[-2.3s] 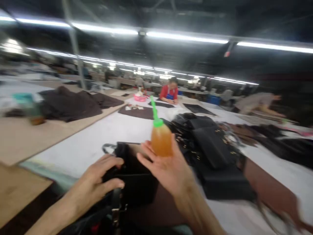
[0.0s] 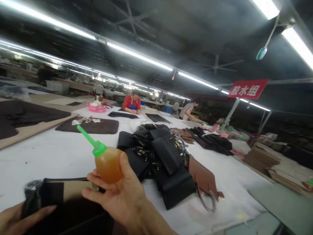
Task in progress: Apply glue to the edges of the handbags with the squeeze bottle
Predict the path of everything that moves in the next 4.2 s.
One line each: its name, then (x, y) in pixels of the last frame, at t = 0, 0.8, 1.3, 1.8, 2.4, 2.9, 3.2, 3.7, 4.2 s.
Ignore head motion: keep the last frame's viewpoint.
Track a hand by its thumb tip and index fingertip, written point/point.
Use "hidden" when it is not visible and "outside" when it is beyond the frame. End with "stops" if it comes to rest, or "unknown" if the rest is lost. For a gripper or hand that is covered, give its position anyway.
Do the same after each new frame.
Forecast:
amber glue squeeze bottle with green nozzle: (110, 164) (128, 175) (136, 191) (125, 193) (121, 204) (124, 195) (125, 188) (123, 199) (122, 197)
right hand: (128, 157)/(101, 163) (147, 165)/(120, 172) (134, 198)/(142, 170) (123, 202)/(133, 172) (119, 212)/(128, 183) (122, 202)/(131, 174) (122, 194)/(131, 171) (122, 205)/(129, 179) (121, 205)/(127, 179)

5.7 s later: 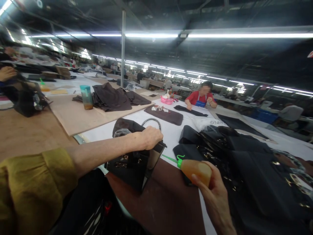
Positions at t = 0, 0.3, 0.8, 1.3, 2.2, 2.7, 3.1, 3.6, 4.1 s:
amber glue squeeze bottle with green nozzle: (195, 171) (189, 165) (181, 173) (177, 180) (177, 185) (175, 186) (173, 193) (174, 198) (173, 202)
black handbag with beige side panel: (134, 160) (135, 161) (135, 164) (132, 167) (133, 168) (129, 168) (127, 164) (118, 173) (108, 193)
left hand: (152, 142)/(156, 142) (151, 146)/(156, 144) (150, 146)/(156, 144) (150, 151)/(154, 149) (151, 150)/(154, 149) (147, 154)/(152, 152) (140, 162)/(149, 157) (131, 179)/(140, 170) (126, 186)/(133, 181)
right hand: (195, 173)/(202, 163) (189, 167)/(197, 157) (180, 176)/(188, 165) (175, 183)/(181, 171) (175, 187)/(182, 176) (174, 189)/(180, 178) (173, 195)/(178, 184) (174, 198)/(178, 187) (172, 201)/(177, 191)

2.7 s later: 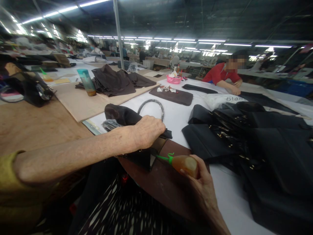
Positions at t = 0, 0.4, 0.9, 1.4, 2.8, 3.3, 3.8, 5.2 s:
amber glue squeeze bottle with green nozzle: (184, 165) (183, 171) (183, 176) (182, 179) (184, 163) (178, 162) (180, 164) (182, 178)
black handbag with beige side panel: (134, 150) (132, 147) (123, 155) (115, 173) (125, 145) (126, 143) (122, 153) (112, 173)
left hand: (153, 136)/(158, 133) (146, 144)/(155, 139) (136, 161)/(145, 152) (132, 166)/(140, 162) (142, 129)/(144, 136) (144, 126)/(145, 130) (140, 133)/(141, 136) (130, 170)/(136, 167)
right hand: (184, 168)/(189, 157) (182, 174)/(188, 163) (183, 177)/(188, 166) (182, 179)/(186, 169) (183, 165)/(192, 156) (182, 168)/(184, 156) (181, 166)/(187, 155) (182, 175)/(184, 169)

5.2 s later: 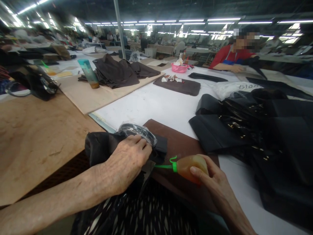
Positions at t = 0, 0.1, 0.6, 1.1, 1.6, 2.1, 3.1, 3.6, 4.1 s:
amber glue squeeze bottle with green nozzle: (192, 168) (191, 170) (191, 181) (190, 185) (191, 200) (190, 195) (192, 207) (190, 180) (187, 169)
black handbag with beige side panel: (122, 163) (121, 164) (122, 170) (121, 171) (122, 173) (121, 174) (120, 174) (120, 168) (124, 161)
left hand: (140, 160)/(146, 158) (139, 160)/(145, 158) (139, 158)/(145, 158) (139, 158)/(145, 157) (140, 157)/(145, 157) (141, 155)/(145, 158) (141, 158)/(146, 158) (142, 156)/(145, 154) (140, 142)/(144, 144)
right hand: (192, 165)/(193, 160) (192, 167)/(192, 160) (192, 177)/(192, 167) (190, 182)/(191, 171) (192, 196)/(191, 181) (192, 188)/(186, 186) (192, 200)/(192, 190) (190, 180)/(198, 168) (186, 172)/(193, 159)

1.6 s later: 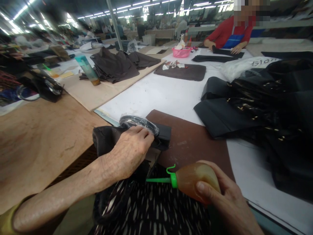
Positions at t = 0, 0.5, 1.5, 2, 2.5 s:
amber glue squeeze bottle with green nozzle: (197, 182) (195, 178) (198, 187) (195, 164) (192, 154)
black handbag with beige side panel: (127, 160) (126, 161) (126, 161) (126, 156) (128, 150)
left hand: (144, 145)/(149, 145) (144, 143)/(149, 146) (144, 146)/(149, 146) (145, 145)/(149, 143) (142, 131)/(146, 133)
right hand: (196, 178)/(197, 165) (197, 171)/(191, 170) (197, 181)/(198, 173) (195, 164)/(204, 152) (190, 157)/(199, 144)

